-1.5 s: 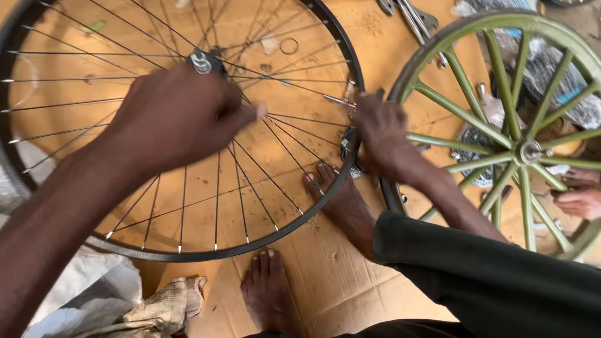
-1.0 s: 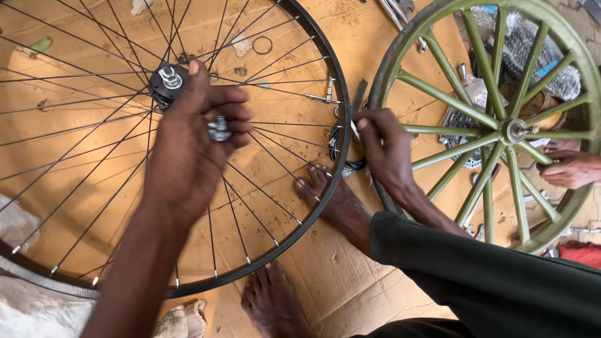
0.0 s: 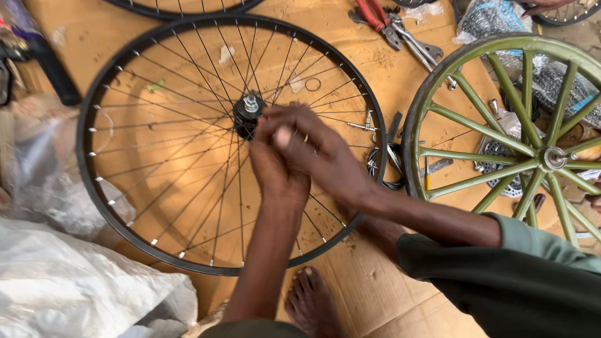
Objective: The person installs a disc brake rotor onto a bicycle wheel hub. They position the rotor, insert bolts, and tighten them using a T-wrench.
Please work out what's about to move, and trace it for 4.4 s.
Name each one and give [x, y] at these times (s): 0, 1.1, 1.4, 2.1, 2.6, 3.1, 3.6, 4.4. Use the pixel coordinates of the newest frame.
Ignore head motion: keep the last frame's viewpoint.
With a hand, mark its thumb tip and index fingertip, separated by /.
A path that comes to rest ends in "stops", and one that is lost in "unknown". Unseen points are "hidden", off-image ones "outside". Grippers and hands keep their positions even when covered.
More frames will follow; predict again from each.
silver disc brake rotor: [503, 161] [503, 161] [503, 161] [503, 161] [503, 161] [503, 161] [503, 161] [519, 180]
green mag wheel: [552, 158] [552, 158] [572, 162] [588, 147] outside outside stops
left hand: [261, 117]/[278, 111] [251, 218]/[275, 233] [290, 251]/[305, 270] [299, 214]/[307, 247] [345, 181]/[317, 215] [424, 129]/[361, 152] [467, 154]/[447, 160] [411, 185]/[409, 185]
right hand: [282, 138]/[268, 135] outside outside outside/[555, 152] [575, 287]/[562, 305] [513, 203]/[510, 197] [481, 117]/[501, 98] [502, 182]/[551, 152]

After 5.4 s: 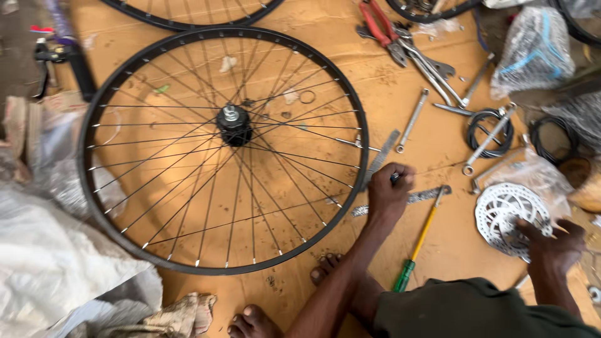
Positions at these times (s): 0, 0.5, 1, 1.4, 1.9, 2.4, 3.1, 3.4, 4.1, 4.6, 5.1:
silver disc brake rotor: [512, 218] [495, 218] [517, 182] [352, 107] [229, 112] [216, 114] [224, 116] [229, 125] [223, 136] [217, 140] [212, 145]
small rotor bolts: [395, 177] [392, 173] [389, 169] [386, 166] [386, 166] [386, 166] [386, 166] [386, 171] [379, 166] [381, 154] [258, 128]
left hand: [410, 174]/[410, 174] [395, 183]/[399, 175] [406, 164]/[409, 151] [305, 112]/[314, 105] [197, 115]/[206, 113] [188, 111]/[190, 119] [206, 122]/[191, 120] [211, 136]/[194, 129] [214, 153]/[203, 154] [199, 160]/[205, 158] [207, 161]/[209, 163]
right hand: [512, 210]/[564, 212] [512, 219]/[523, 216] [555, 180]/[554, 185] [397, 103]/[393, 93] [278, 99]/[274, 90] [266, 103]/[264, 96] [406, 173]/[399, 158] [394, 172]/[395, 167] [384, 168]/[384, 160] [395, 151]/[391, 149] [272, 124]/[272, 119]

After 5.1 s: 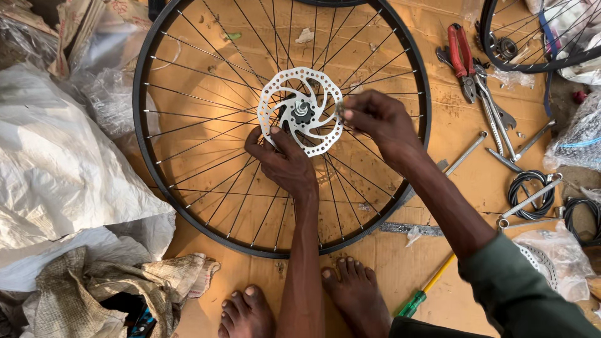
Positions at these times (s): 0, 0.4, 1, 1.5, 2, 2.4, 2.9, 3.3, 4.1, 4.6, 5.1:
small rotor bolts: [341, 112] [338, 94] [333, 85] [334, 81] [317, 96] [311, 102] [309, 102] [313, 101] [308, 109] stops
right hand: [348, 114]/[348, 109] [340, 96]/[341, 93] [336, 84]/[337, 82] [335, 82]/[336, 80] [324, 99]/[320, 92] [322, 101]/[312, 95] [322, 101]/[310, 96] [326, 98]/[317, 95] [323, 119]/[315, 110] [317, 119]/[316, 112] [314, 120]/[314, 112]

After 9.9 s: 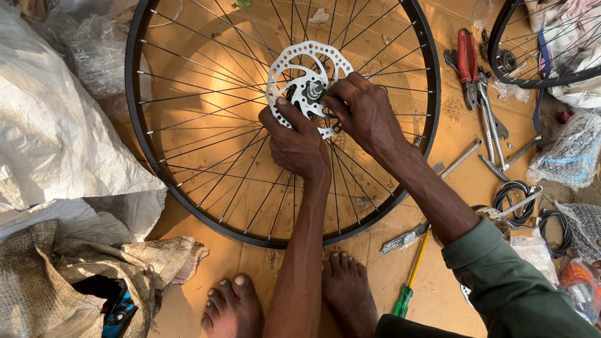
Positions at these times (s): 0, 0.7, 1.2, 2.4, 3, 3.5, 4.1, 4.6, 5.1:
left hand: [281, 100]/[278, 108] [282, 104]/[278, 108] [288, 103]/[280, 103] [320, 124]/[302, 126] [321, 125]/[313, 128] [323, 127]/[317, 129] [323, 125]/[317, 129] [323, 125]/[315, 130] [315, 129]/[315, 130]
right hand: [324, 101]/[330, 97] [328, 104]/[332, 100] [332, 98]/[336, 102] [340, 98]/[336, 91] [342, 101]/[333, 94] [331, 103]/[336, 96] [331, 102]/[337, 97] [337, 102]/[335, 93] [336, 103]/[332, 95]

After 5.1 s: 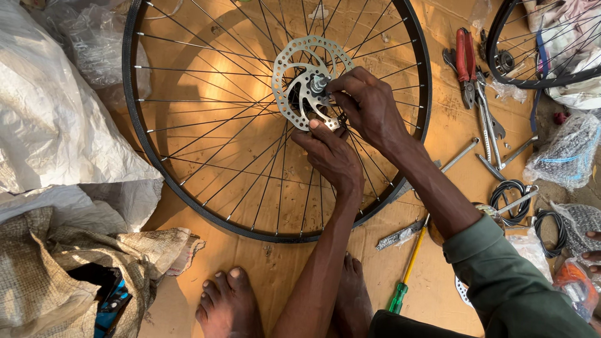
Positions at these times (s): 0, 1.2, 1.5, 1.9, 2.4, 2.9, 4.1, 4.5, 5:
silver disc brake rotor: [315, 84] [313, 84] [312, 86] [312, 86] [311, 86] [317, 81] [302, 83] [315, 84] [310, 86]
small rotor bolts: [328, 90] [326, 93] [325, 92] [325, 93] [323, 92] [430, 121] [331, 88] [330, 86] [326, 88]
left hand: [314, 122]/[314, 123] [312, 123]/[314, 125] [312, 123]/[313, 126] [312, 124]/[311, 126] [309, 137]/[300, 139] [301, 102]/[262, 92] [299, 114]/[294, 120] [311, 116]/[320, 123] [308, 117]/[320, 123]
right hand: [335, 97]/[331, 88] [327, 102]/[333, 90] [326, 93]/[333, 90] [325, 98]/[337, 96] [324, 96]/[332, 91] [442, 106]/[429, 102] [337, 88]/[334, 83] [335, 92]/[335, 83] [334, 92]/[335, 84]

